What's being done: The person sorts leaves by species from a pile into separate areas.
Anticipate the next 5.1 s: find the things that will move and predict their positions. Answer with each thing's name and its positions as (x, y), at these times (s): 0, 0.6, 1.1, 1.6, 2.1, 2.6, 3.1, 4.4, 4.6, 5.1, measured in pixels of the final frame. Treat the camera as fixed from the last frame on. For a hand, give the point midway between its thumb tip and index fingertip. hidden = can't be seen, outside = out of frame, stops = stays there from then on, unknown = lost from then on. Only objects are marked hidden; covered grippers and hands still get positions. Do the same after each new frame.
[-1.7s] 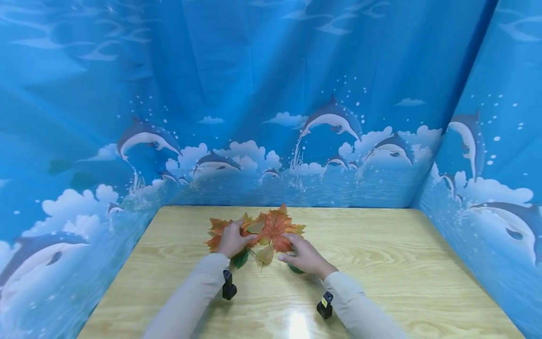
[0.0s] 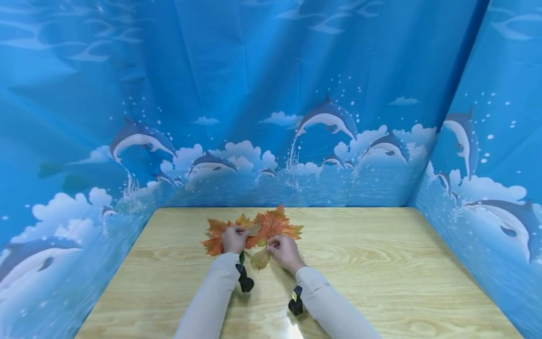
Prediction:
tan oval leaf: (260, 258) (260, 257) (275, 238) (315, 216) (337, 229) (345, 234) stops
tan oval leaf: (252, 230) (252, 231) (253, 231) (253, 232) (253, 232) (254, 232) (254, 232) (285, 218) (301, 222) (337, 233)
left hand: (246, 231) (246, 232) (246, 232) (246, 232) (246, 232) (246, 233) (246, 233) (276, 216) (294, 220) (328, 236)
right hand: (267, 246) (267, 248) (285, 230) (326, 214) (348, 229) (357, 239) stops

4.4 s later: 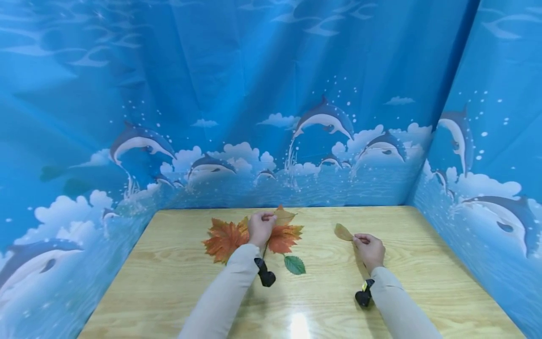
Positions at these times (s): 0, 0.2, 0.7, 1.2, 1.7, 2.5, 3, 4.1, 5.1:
tan oval leaf: (284, 218) (300, 221) (335, 232) (336, 238) (338, 244) stops
left hand: (275, 216) (293, 220) (327, 235) (331, 244) (332, 248) (334, 247) (335, 248) (301, 232) (225, 266)

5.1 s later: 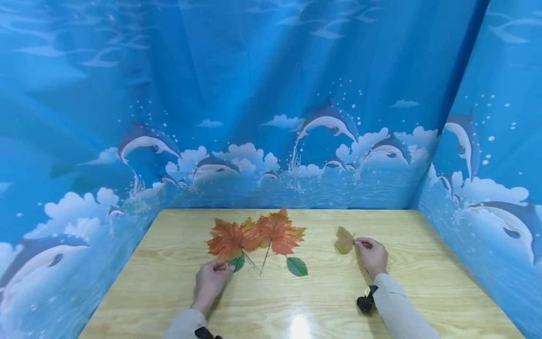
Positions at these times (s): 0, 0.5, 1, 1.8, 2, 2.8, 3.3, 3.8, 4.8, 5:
green oval leaf: (296, 266) (296, 266) (296, 266) (296, 266) (296, 266) (297, 268) (299, 266) (330, 261) (348, 275) (349, 275)
right hand: (357, 241) (358, 241) (358, 241) (358, 239) (340, 240) (298, 265) (299, 262) (332, 257) (352, 271) (351, 271)

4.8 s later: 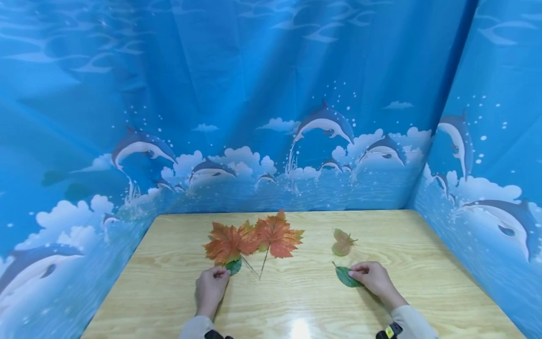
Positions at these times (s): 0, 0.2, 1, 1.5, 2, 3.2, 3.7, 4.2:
green oval leaf: (233, 267) (233, 267) (231, 276) (268, 255) (321, 247) (339, 275) stops
left hand: (228, 272) (228, 273) (225, 282) (260, 261) (314, 253) (333, 283) stops

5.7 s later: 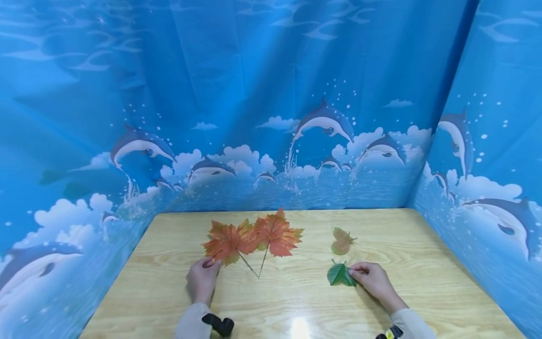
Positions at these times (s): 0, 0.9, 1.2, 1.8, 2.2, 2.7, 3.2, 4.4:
right hand: (349, 272) (349, 272) (351, 269) (327, 247) (293, 244) (287, 246) (287, 251) (289, 240)

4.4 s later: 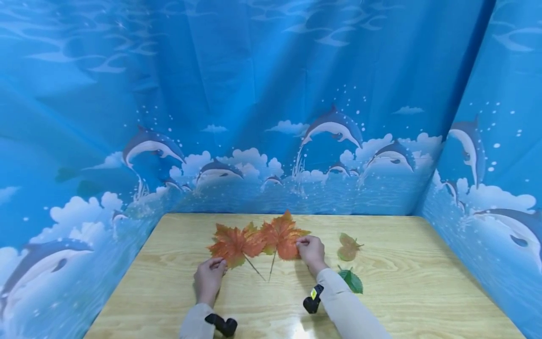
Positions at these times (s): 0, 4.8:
orange maple leaf: (284, 236) (253, 250)
right hand: (296, 244) (274, 255)

